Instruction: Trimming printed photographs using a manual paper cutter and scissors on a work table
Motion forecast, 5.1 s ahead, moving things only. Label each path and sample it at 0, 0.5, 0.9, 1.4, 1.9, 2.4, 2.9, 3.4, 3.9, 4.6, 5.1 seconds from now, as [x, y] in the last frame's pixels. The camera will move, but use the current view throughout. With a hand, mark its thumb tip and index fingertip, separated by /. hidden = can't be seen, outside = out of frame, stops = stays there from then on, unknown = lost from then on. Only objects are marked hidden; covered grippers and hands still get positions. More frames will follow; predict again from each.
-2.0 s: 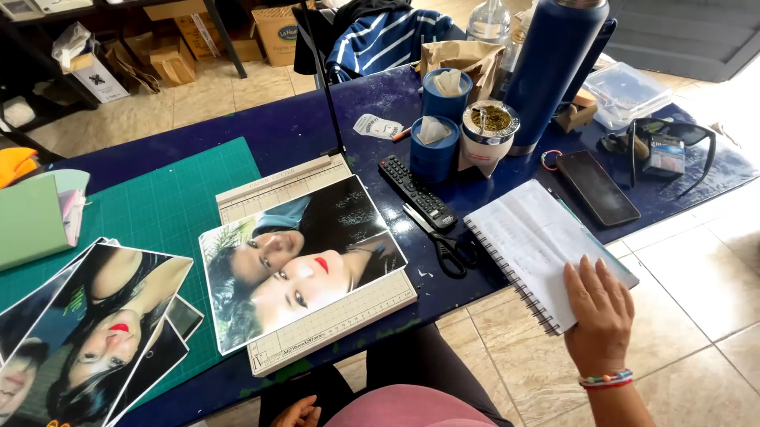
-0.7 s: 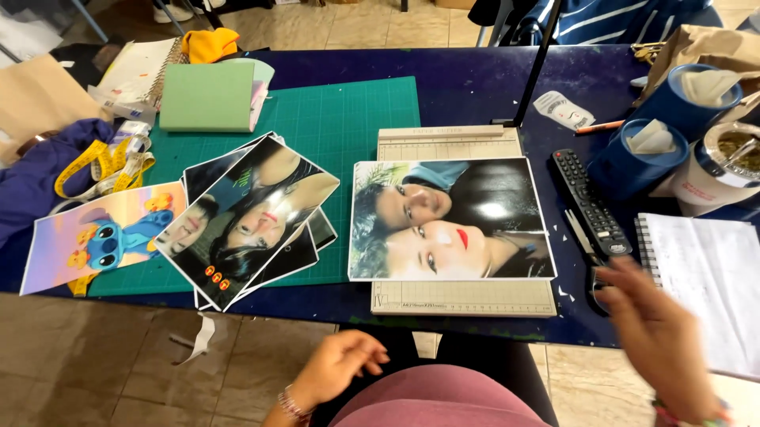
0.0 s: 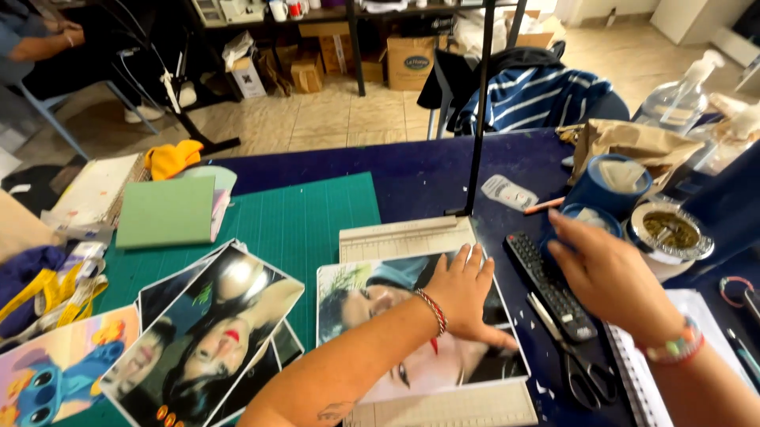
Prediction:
black paper cutter blade arm: [481, 101] [486, 103] [596, 185] [569, 325] [552, 340] [545, 341] stops
right hand: [553, 250]/[551, 216] [485, 25]/[475, 20] [594, 210]/[622, 139] outside/[644, 383] outside outside outside outside outside outside outside

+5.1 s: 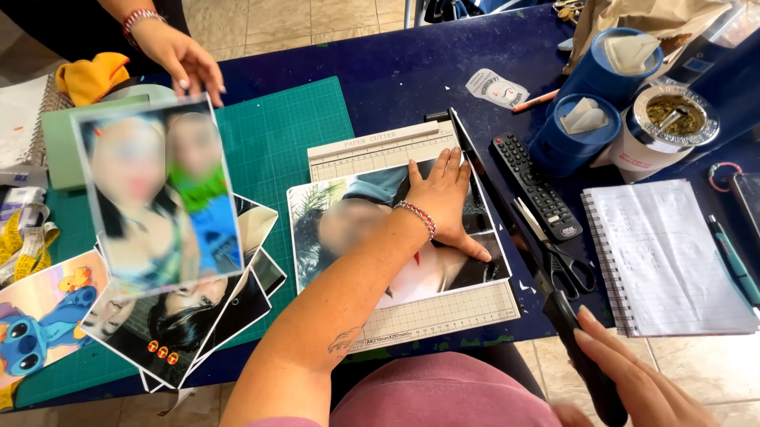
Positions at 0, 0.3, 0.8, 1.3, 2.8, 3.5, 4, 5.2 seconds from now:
photo of couple in dark clothes: [395, 235] [394, 237] [398, 233] [400, 242] [375, 313] [398, 295] [394, 328] [393, 239]
black paper cutter blade arm: [527, 251] [517, 247] [509, 251] [506, 248] [601, 180] [611, 180] [600, 186] [540, 252]
thin white paper strip: hidden hidden hidden hidden [508, 195] [637, 319] stops
left hand: [490, 265]/[468, 162] [491, 265]/[467, 160] [493, 265]/[470, 161] [494, 265]/[473, 159] [536, 180]/[545, 166] [456, 310]/[468, 242] [516, 298]/[482, 226] [491, 251]/[460, 167]
right hand: [555, 395]/[579, 330] [552, 355]/[558, 315] [545, 364]/[553, 328] [536, 364]/[543, 327] [681, 209]/outside [672, 225]/[750, 157] [676, 231]/[742, 181] [584, 352]/[622, 330]

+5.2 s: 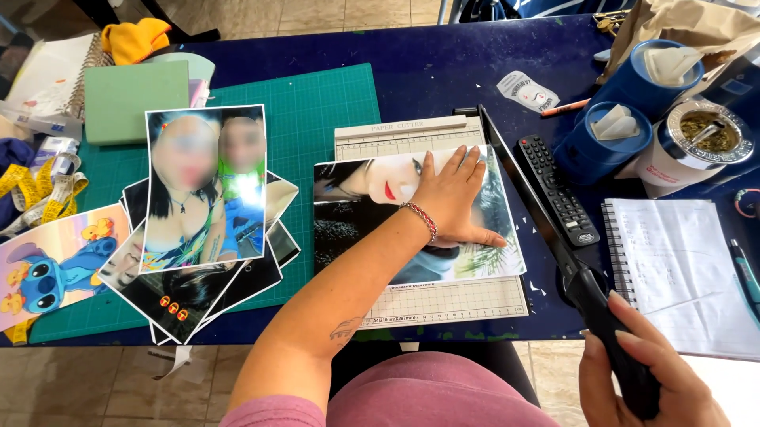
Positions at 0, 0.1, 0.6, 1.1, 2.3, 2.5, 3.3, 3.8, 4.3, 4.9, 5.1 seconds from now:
photo of couple in dark clothes: [416, 217] [416, 219] [415, 216] [414, 217] [415, 218] [416, 215] [413, 214] [414, 214] [413, 213] [410, 219] [383, 244]
black paper cutter blade arm: [558, 247] [558, 248] [553, 251] [549, 251] [551, 254] [550, 252] [550, 252] [550, 253] [523, 256] [542, 262] [566, 246]
left hand: [505, 247]/[483, 163] [505, 248]/[482, 164] [504, 249]/[482, 163] [505, 248]/[482, 163] [515, 267]/[487, 165] [514, 267]/[486, 164] [514, 267]/[486, 164] [514, 267]/[486, 163] [514, 270]/[487, 163] [515, 266]/[484, 162] [484, 229]/[445, 163]
right hand: [592, 348]/[633, 328] [592, 349]/[631, 333] [583, 351]/[616, 339] [581, 347]/[612, 340] [581, 335]/[603, 343] [579, 335]/[601, 343] [578, 337]/[600, 342] [579, 337]/[598, 342] [541, 359]/[556, 364] [561, 359]/[576, 357] [593, 336]/[648, 341]

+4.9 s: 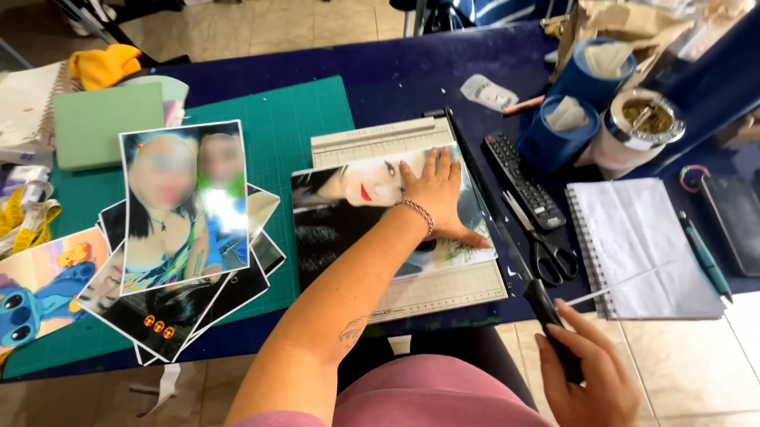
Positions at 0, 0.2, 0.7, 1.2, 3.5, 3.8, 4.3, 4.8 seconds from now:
photo of couple in dark clothes: [389, 216] [367, 242] [366, 258] [363, 256] [416, 217] [416, 217] [416, 218] [405, 210]
black paper cutter blade arm: [513, 243] [531, 224] [569, 93] [571, 77] [547, 49] [554, 49] [558, 46] outside
thin white paper strip: hidden hidden hidden [527, 107] [518, 217] stops
left hand: [491, 252]/[454, 160] [461, 222]/[419, 164] [400, 168]/[387, 158] [520, 116]/[494, 121] [474, 221]/[451, 140] unknown
right hand: [539, 330]/[552, 327] [563, 303]/[609, 301] [627, 71]/[656, 32] [633, 41]/outside outside/[631, 28] outside/[627, 48] outside/[639, 1] outside

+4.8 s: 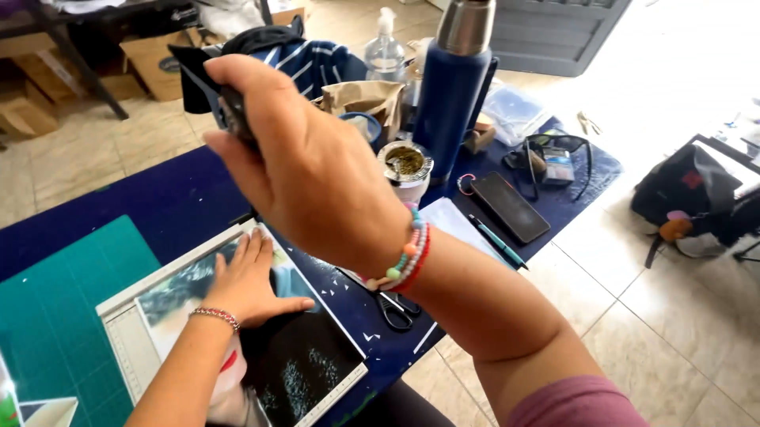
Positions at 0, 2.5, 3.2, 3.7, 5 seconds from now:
black paper cutter blade arm: [241, 130] [252, 169] [263, 163] [264, 164] [291, 270]
right hand: [215, 138]/[224, 70] [304, 98]/[347, 148] [283, 101]/[317, 129] [279, 102]/[311, 132] [338, 285]/[353, 253]

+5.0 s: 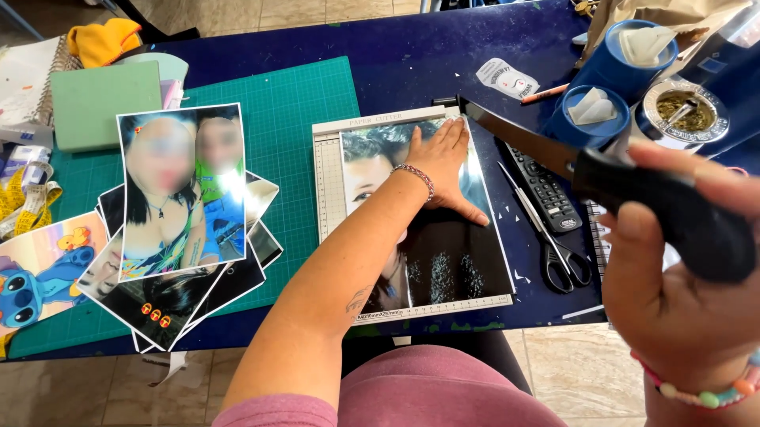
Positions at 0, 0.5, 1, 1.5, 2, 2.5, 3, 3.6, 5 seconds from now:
black paper cutter blade arm: [582, 166] [560, 224] [589, 153] [585, 28] [583, 28] [583, 27] outside [639, 0] [625, 1]
right hand: [636, 208]/[697, 181] [600, 299]/[638, 302] [660, 183]/[718, 132] outside outside/[699, 5] outside outside outside outside

